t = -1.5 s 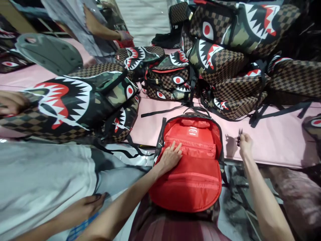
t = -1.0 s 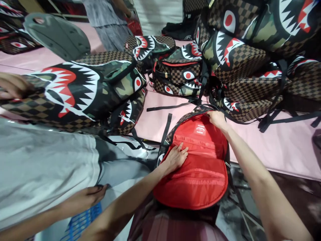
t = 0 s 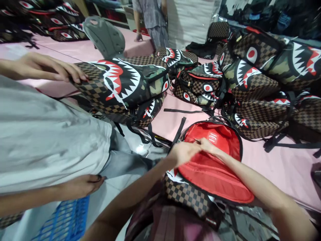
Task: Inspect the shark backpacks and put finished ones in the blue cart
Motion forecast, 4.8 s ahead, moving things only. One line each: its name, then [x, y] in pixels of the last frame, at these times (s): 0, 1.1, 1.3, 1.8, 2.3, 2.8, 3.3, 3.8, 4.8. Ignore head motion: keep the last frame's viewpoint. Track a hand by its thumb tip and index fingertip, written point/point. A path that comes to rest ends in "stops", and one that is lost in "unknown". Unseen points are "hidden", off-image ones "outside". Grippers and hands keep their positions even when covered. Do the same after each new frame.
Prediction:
checkered camo shark backpack with red lining: [207, 167] [196, 167] [195, 169] [187, 173] [194, 168] [194, 167] [195, 165] [194, 164] [192, 165]
small black thread snips: hidden [208, 151] [196, 154] [236, 169] [225, 178] [225, 167] [229, 166] [218, 188] [219, 180]
left hand: [193, 148]/[196, 148] [174, 138]/[175, 142] [174, 146]/[175, 144] [201, 161]/[191, 153] [198, 163]/[202, 164] [199, 172]/[201, 169] [204, 176]/[201, 175] [203, 167]/[200, 174] [199, 177]/[196, 178]

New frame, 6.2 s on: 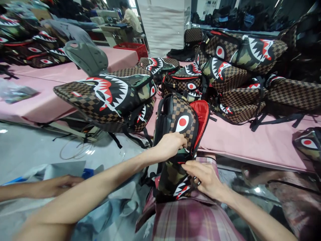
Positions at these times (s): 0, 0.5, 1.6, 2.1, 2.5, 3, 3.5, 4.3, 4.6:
checkered camo shark backpack with red lining: [179, 146] [178, 143] [177, 143] [177, 143] [178, 143] [179, 144] [180, 144] [178, 141] [175, 140]
small black thread snips: [196, 181] [191, 186] hidden hidden hidden hidden hidden hidden hidden
left hand: [184, 146]/[186, 149] [193, 157]/[186, 163] [188, 158]/[185, 164] [188, 156]/[185, 164] [188, 155]/[185, 163] [188, 155]/[186, 163] [189, 156]/[188, 163] [175, 169]/[173, 162] [166, 172]/[168, 174]
right hand: [192, 176]/[181, 169] [190, 173]/[181, 168] [200, 152]/[202, 154] [200, 147]/[201, 152] [202, 148]/[202, 151] [199, 151]/[202, 152] [199, 150]/[197, 153] [188, 167]/[188, 165] [183, 171]/[186, 177]

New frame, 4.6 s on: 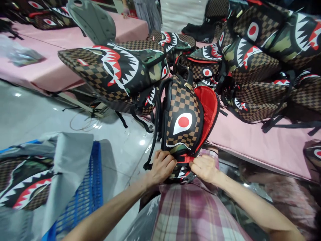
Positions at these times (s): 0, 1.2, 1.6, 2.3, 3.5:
checkered camo shark backpack with red lining: [186, 131] [183, 130] [179, 129] [174, 132] [182, 130]
small black thread snips: hidden [192, 177] [198, 159] [191, 158] [194, 167]
left hand: [173, 161]/[175, 164] [174, 154]/[175, 159] [173, 155]/[175, 156] [170, 157]/[174, 161] [171, 179]/[175, 180]
right hand: [192, 164]/[194, 170] [192, 163]/[195, 171] [198, 164]/[196, 156] [193, 161]/[194, 158] [194, 164]/[188, 164]

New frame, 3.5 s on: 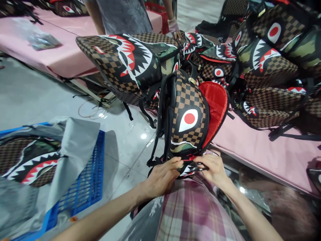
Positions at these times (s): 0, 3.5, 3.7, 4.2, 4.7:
checkered camo shark backpack with red lining: [191, 127] [229, 119] [214, 139] [225, 147] [223, 161]
small black thread snips: [200, 166] hidden hidden [236, 174] [239, 185]
left hand: [176, 175]/[180, 176] [211, 155]/[212, 155] [214, 153]/[215, 149] [223, 153]/[222, 154] [230, 161]/[225, 157]
right hand: [200, 163]/[194, 162] [199, 141]/[191, 136] [222, 160]/[213, 156] [233, 174]/[235, 176] [240, 178]/[233, 178]

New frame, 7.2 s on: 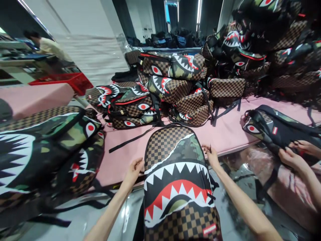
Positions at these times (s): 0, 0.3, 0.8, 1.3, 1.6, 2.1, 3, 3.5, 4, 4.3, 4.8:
checkered camo shark backpack with red lining: [178, 184] [179, 180] [176, 181] [177, 180] [179, 177] [177, 176] [175, 175] [178, 182] [180, 180] stops
small black thread snips: [210, 149] [209, 141] [209, 188] [211, 196] hidden hidden hidden hidden hidden hidden [202, 144]
left hand: [146, 160]/[146, 159] [156, 151]/[154, 145] [204, 225]/[212, 220] [203, 224]/[211, 220] [199, 217]/[208, 212] [153, 144]/[151, 140] [172, 159]/[174, 162] [181, 171]/[179, 178] [178, 167]/[177, 160] [178, 165]/[177, 161] [178, 164]/[177, 160]
right hand: [204, 147]/[201, 146] [206, 141]/[202, 143] [205, 196]/[204, 187] [218, 196]/[208, 190] [197, 140]/[195, 139] [195, 133]/[194, 130] [208, 199]/[209, 205] [188, 153]/[185, 154] [176, 148]/[173, 146] [176, 146]/[173, 144] [198, 145]/[196, 144]

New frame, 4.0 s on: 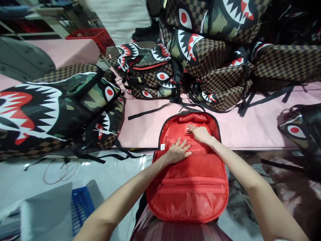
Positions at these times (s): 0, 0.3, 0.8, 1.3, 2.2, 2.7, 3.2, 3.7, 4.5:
small black thread snips: hidden hidden [224, 138] [242, 139] [173, 123] hidden hidden hidden hidden
left hand: [190, 154]/[190, 145] [190, 152]/[190, 146] [192, 151]/[191, 146] [162, 133]/[162, 128] [165, 130]/[164, 129] stops
right hand: [192, 133]/[188, 130] [192, 131]/[188, 128] [220, 139]/[217, 136] [232, 136]/[230, 136] [170, 125]/[173, 120] [170, 124]/[173, 125] stops

